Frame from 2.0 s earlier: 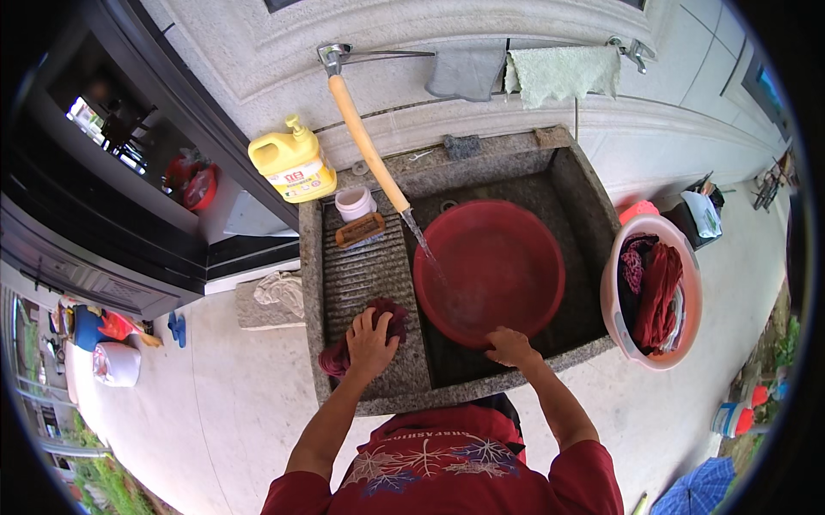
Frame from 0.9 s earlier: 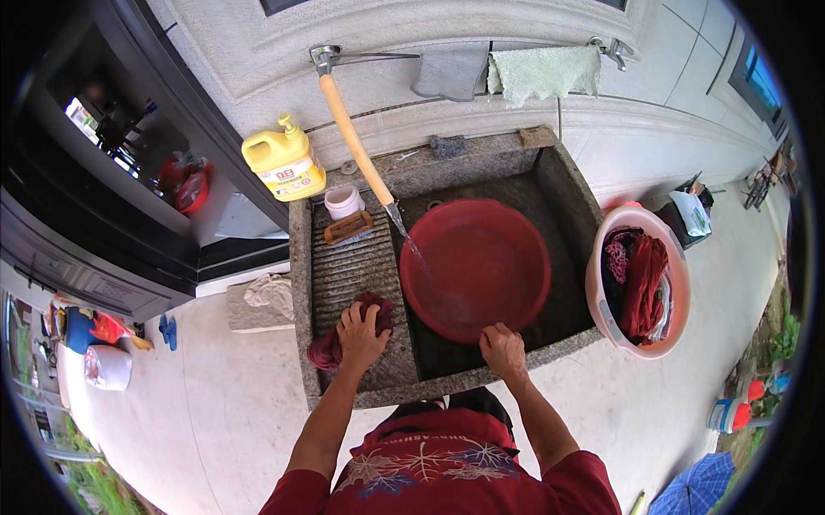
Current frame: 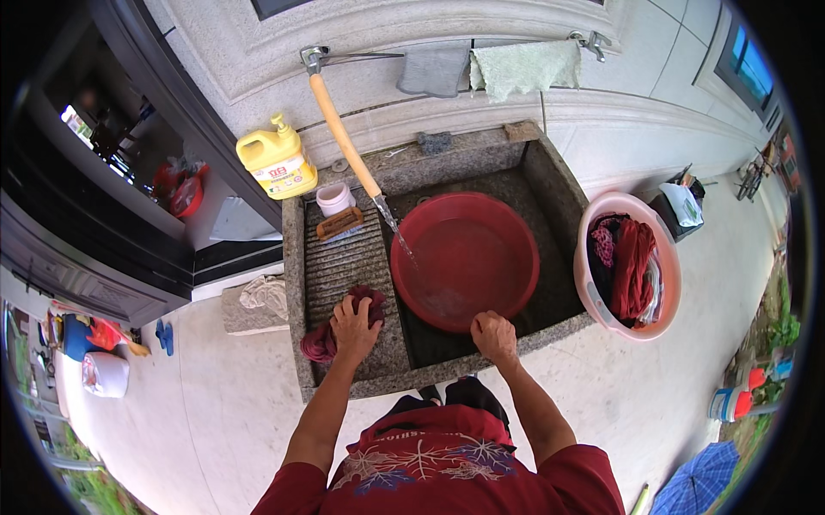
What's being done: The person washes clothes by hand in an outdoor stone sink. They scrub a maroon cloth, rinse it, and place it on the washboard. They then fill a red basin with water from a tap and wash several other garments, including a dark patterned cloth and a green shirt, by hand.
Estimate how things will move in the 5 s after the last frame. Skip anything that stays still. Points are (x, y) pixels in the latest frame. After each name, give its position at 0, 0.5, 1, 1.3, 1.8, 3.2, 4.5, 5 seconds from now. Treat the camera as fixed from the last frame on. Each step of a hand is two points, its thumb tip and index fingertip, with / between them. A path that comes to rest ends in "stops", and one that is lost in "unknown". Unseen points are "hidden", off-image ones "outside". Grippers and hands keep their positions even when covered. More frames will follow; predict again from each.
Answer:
red garment: (633, 269) (633, 269) (632, 256) (651, 254) (508, 266) (483, 252) (493, 253) (498, 270)
left hand: (379, 325)/(367, 299) (377, 325)/(363, 298) (372, 325)/(359, 299) (371, 322)/(359, 295) (458, 275)/(452, 248) (472, 256)/(470, 260) (404, 301)/(398, 298) (415, 295)/(410, 297)
right hand: (476, 322)/(480, 324) (490, 318)/(492, 309) (619, 270)/(637, 244) (659, 256)/(668, 229) (536, 253)/(523, 234) (506, 210)/(502, 197) (554, 187)/(551, 181) (538, 233)/(539, 225)

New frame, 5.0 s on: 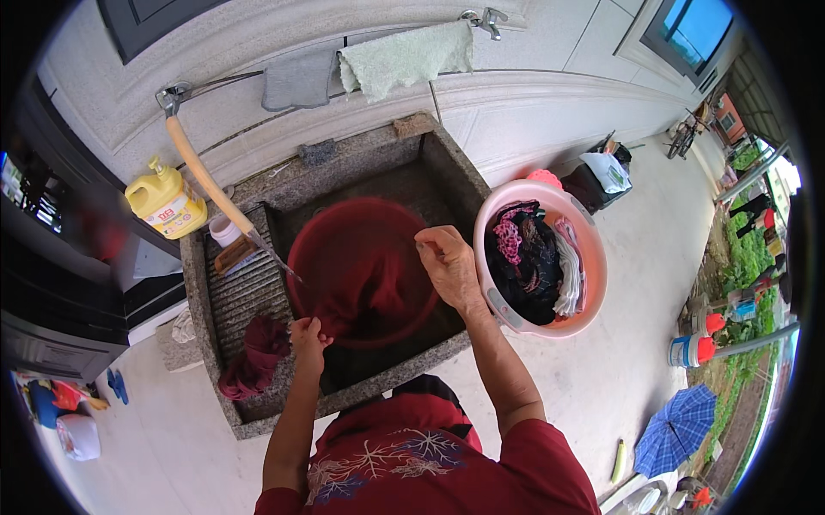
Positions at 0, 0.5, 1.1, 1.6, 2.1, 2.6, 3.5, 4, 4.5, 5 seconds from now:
dark patterned cloth: (536, 257) (541, 248) (587, 164) (347, 153) (343, 293) (347, 306) stops
white and pink cloth: (569, 268) (569, 268) (569, 268) (569, 268) (569, 268) (567, 270) (377, 238) (331, 283) stops
bunch of black, green and pink clothes: (509, 250) (509, 250) (509, 250) (509, 250) (509, 250) (509, 250) (509, 250) (509, 250) (524, 243) (589, 196)
left hand: (316, 317)/(312, 319) (343, 321)/(324, 305) (360, 321)/(351, 310) (351, 243)/(351, 226) (346, 311)/(342, 305) (370, 312)/(365, 306) (320, 294)/(313, 283) (337, 304)/(334, 296) (364, 305)/(363, 302) (375, 309)/(373, 305)
right hand: (422, 245)/(421, 236) (547, 247)/(553, 238) (651, 75)/(640, 66) outside (394, 255)/(394, 251) (567, 256)/(578, 243) (392, 215)/(384, 200) (491, 234)/(509, 193) (514, 256)/(514, 230) (611, 182)/(607, 151)

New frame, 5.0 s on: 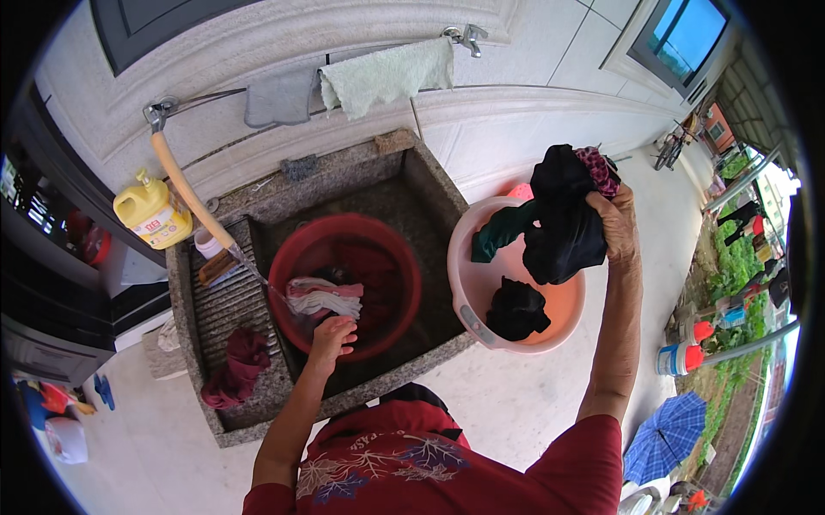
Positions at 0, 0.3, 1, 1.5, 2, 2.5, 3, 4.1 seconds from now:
bunch of black, green and pink clothes: (561, 212) (556, 159) (339, 276) (338, 306) stops
black garment: (518, 310) (518, 310) (518, 310) (518, 310) (510, 297) (576, 166) (321, 292) (361, 313)
left hand: (352, 323)/(351, 319) (344, 320)/(343, 316) (313, 335)/(312, 331) (317, 342)/(316, 336) (328, 337)/(327, 332) (330, 334)/(329, 330) (310, 343)/(310, 339) (262, 369)/(247, 355)
right hand: (585, 197)/(580, 166) (610, 113)/(611, 110) (346, 260)/(325, 230) (503, 271)/(505, 237) (536, 277)/(531, 265) (652, 129)/(642, 95) (401, 257)/(386, 230) (374, 308)/(368, 298)

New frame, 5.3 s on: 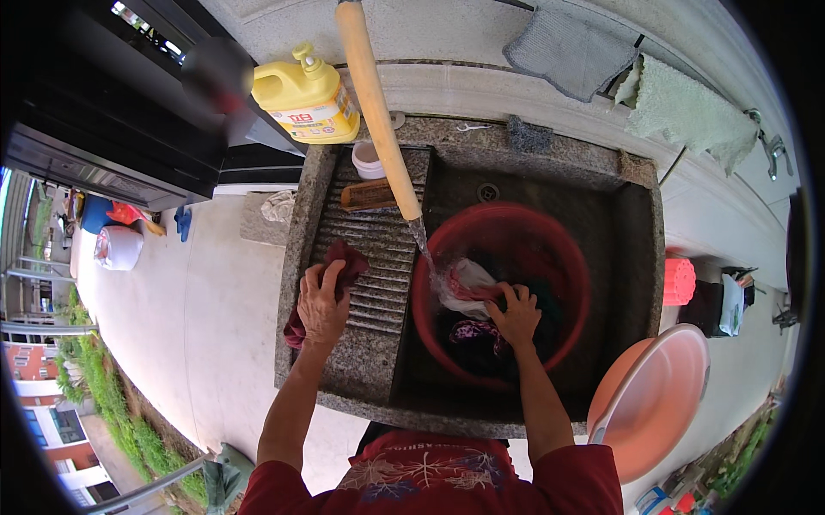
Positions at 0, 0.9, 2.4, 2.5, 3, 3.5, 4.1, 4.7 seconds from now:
maroon cloth: (322, 290) (337, 269) stops
red garment: (531, 268) (531, 268) (531, 268) hidden hidden hidden hidden (519, 306)
white and pink cloth: (465, 286) (455, 281) (450, 276) (454, 273) hidden hidden hidden hidden
bunch of black, green and pink clothes: (487, 335) (522, 322) (495, 318) (500, 310) (498, 322) (495, 306) (513, 315) (534, 328)
left hand: (348, 293)/(343, 263) (480, 351)/(468, 294) (461, 320)/(468, 284) (469, 319)/(472, 282) (475, 331)/(459, 287) (466, 356)/(470, 305) (477, 317)/(470, 269) (471, 360)/(479, 304)
right hand: (489, 306)/(503, 287) (480, 307)/(492, 296) (491, 288)/(502, 279) (504, 272)/(512, 267) (474, 296)/(475, 286) (489, 316)/(498, 317) (502, 256)/(511, 243) (482, 331)/(496, 328)

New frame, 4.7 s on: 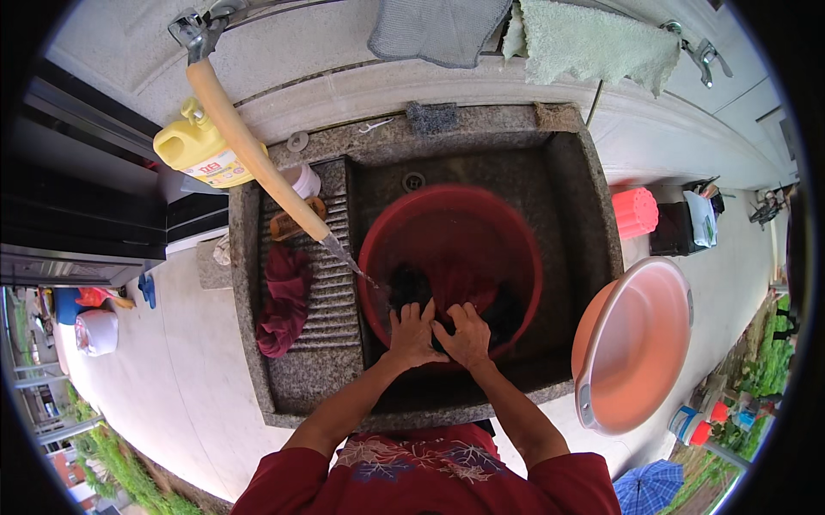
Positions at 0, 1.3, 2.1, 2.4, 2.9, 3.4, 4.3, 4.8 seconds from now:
red garment: (462, 290) (446, 295) (441, 271) (455, 285) (426, 237) (413, 245) (404, 293) (440, 285)
left hand: (440, 349)/(431, 294) (433, 329)/(422, 295) (444, 317)/(426, 288) (450, 346)/(448, 325) (432, 329)/(420, 315) (436, 316)/(423, 300) (389, 272)/(416, 271) (426, 291)/(417, 288)
right hand: (441, 320)/(453, 314) (437, 324)/(445, 317) (449, 246)/(452, 251) (459, 224)/(469, 239) (470, 206)/(472, 215) (435, 260)/(435, 236) (368, 309)/(378, 302) (468, 249)/(478, 244)

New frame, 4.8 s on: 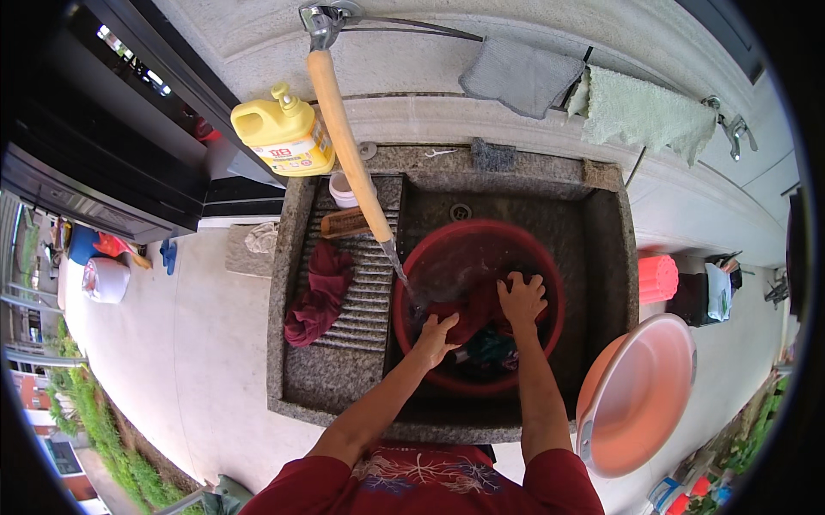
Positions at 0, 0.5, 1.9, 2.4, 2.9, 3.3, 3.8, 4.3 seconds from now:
red garment: (472, 309) (483, 303) (467, 301) (497, 299) (492, 285) (476, 293) (468, 302) (472, 302)
left hand: (455, 314)/(445, 311) (443, 316)/(437, 322) (453, 354)/(447, 340) (469, 297)/(474, 275) (431, 279)/(438, 285) (449, 322)/(436, 317) (433, 332)/(425, 319) (444, 324)/(435, 322)
right hand: (501, 282)/(511, 279) (505, 235)/(510, 220) (498, 265)/(500, 255) (529, 286)/(532, 273) (550, 275)/(554, 256) (441, 141)/(438, 100) (353, 39)/(345, 22) (357, 71)/(334, 43)

